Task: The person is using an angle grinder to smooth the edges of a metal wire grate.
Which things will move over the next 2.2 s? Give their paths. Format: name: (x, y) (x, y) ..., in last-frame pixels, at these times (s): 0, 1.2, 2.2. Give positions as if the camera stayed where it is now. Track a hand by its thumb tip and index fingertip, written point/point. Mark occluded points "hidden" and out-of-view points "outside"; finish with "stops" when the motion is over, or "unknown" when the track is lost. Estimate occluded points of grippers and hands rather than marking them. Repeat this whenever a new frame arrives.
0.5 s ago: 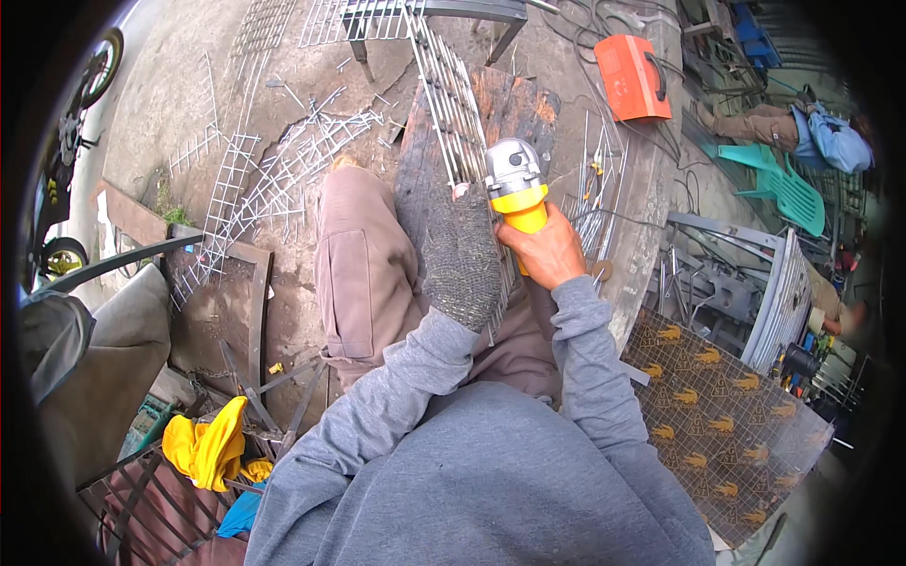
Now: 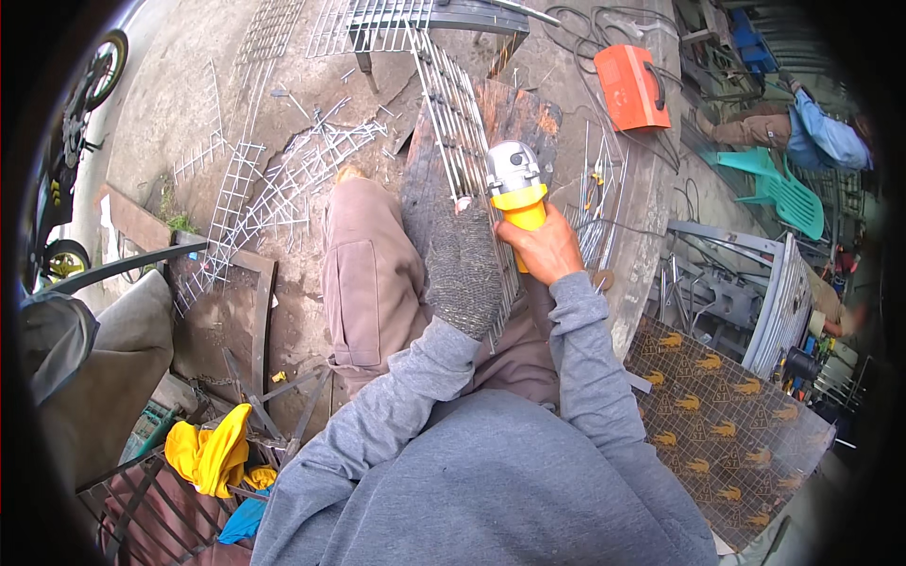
yellow angle grinder: (518, 192) (502, 128) (491, 88)
right hand: (500, 227)/(526, 216) (487, 159)/(509, 152) (471, 116)/(499, 110)

